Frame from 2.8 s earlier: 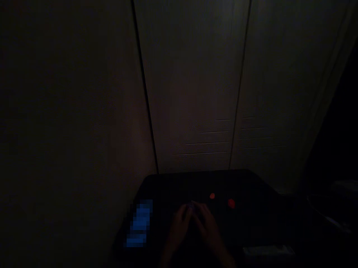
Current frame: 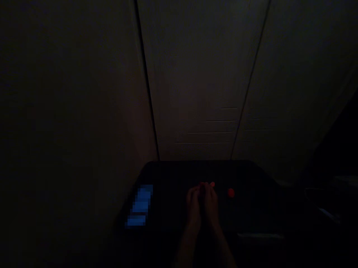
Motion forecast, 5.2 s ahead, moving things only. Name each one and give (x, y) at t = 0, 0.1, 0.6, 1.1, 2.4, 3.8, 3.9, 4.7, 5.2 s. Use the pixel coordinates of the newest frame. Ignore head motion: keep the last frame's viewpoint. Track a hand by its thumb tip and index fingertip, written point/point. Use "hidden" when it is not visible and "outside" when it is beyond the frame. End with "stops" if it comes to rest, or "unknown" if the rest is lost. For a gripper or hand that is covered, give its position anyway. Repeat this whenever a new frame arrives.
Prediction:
left hand: (198, 189)/(199, 189) (200, 192)/(201, 192) (203, 192)/(208, 201) (199, 188)/(203, 193) (203, 194)/(203, 194) (204, 193)/(203, 194) (204, 193)/(202, 192) (204, 195)/(201, 190) (199, 193)/(202, 196)
right hand: (206, 184)/(200, 186) (204, 184)/(199, 187) (206, 186)/(196, 190) (204, 187)/(198, 188) (208, 186)/(201, 187) (154, 204)/(148, 190) (153, 203)/(148, 190) (162, 198)/(156, 186) (203, 186)/(200, 187)

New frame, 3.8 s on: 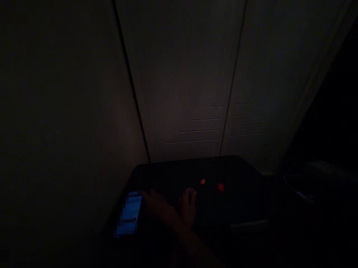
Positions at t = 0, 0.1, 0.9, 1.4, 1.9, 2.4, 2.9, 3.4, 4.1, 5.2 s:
small purple folded paper piece: (190, 196) (191, 195) (192, 196) (188, 194) (188, 193) (189, 192) (186, 193) (185, 191) hidden (185, 190)
left hand: (196, 190)/(196, 191) (196, 191)/(195, 189) (196, 192)/(194, 187) (191, 190)/(195, 193) (193, 183)/(195, 186) (194, 189)/(193, 188) (193, 194)/(192, 195) (187, 192)/(187, 189) (183, 190)/(185, 193) (185, 193)/(186, 189)
right hand: (146, 208)/(139, 194) (145, 207)/(139, 194) (154, 201)/(147, 189) (195, 184)/(192, 185) (198, 182)/(191, 183) (196, 182)/(189, 184) (196, 183)/(189, 186) (188, 189)/(185, 190) (185, 193)/(184, 189) (188, 190)/(186, 188)

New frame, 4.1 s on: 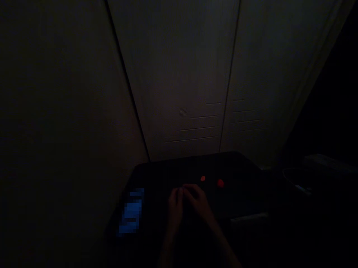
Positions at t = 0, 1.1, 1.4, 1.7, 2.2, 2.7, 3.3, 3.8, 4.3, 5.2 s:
small purple folded paper piece: hidden (185, 188) (185, 189) (183, 192) (185, 187) (184, 189) (183, 191) (184, 190) (186, 192) (189, 196)
left hand: (182, 188)/(185, 191) (185, 191)/(186, 186) (186, 191)/(185, 187) (181, 188)/(184, 192) (185, 190)/(184, 187) (184, 189)/(184, 192) (185, 190)/(184, 195) (184, 189)/(184, 190) (185, 191)/(186, 193) (189, 191)/(188, 192)
right hand: (184, 190)/(183, 187) (187, 187)/(185, 186) (188, 187)/(185, 185) (185, 190)/(182, 185) (187, 187)/(187, 184) (187, 187)/(186, 186) (187, 188)/(186, 187) (186, 188)/(185, 187) (187, 189)/(184, 188) (139, 200)/(140, 195)

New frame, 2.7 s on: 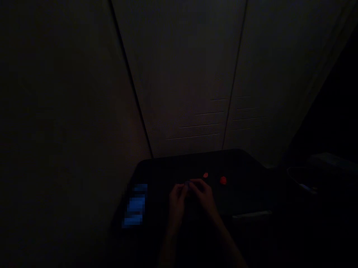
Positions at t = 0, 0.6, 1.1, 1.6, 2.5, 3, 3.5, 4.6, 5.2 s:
small purple folded paper piece: (187, 185) (186, 186) (187, 186) (189, 188) (192, 192) (192, 191) (192, 192) (192, 183) (191, 184)
right hand: (190, 183)/(189, 182) (190, 184)/(189, 183) (189, 184)/(188, 183) (190, 185)/(187, 184) (143, 195)/(143, 190) (141, 203)/(138, 194) (141, 202)/(140, 191) (197, 182)/(194, 178) (196, 181)/(193, 179)

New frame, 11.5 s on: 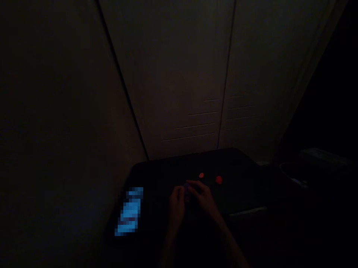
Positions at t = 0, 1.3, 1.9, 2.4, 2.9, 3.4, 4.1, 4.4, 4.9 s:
right hand: (189, 187)/(186, 182) (189, 186)/(187, 185) (187, 187)/(185, 188) (189, 186)/(187, 188) (191, 183)/(191, 185) (188, 186)/(187, 187) (188, 186)/(186, 187) (189, 186)/(186, 190) (191, 183)/(189, 183)

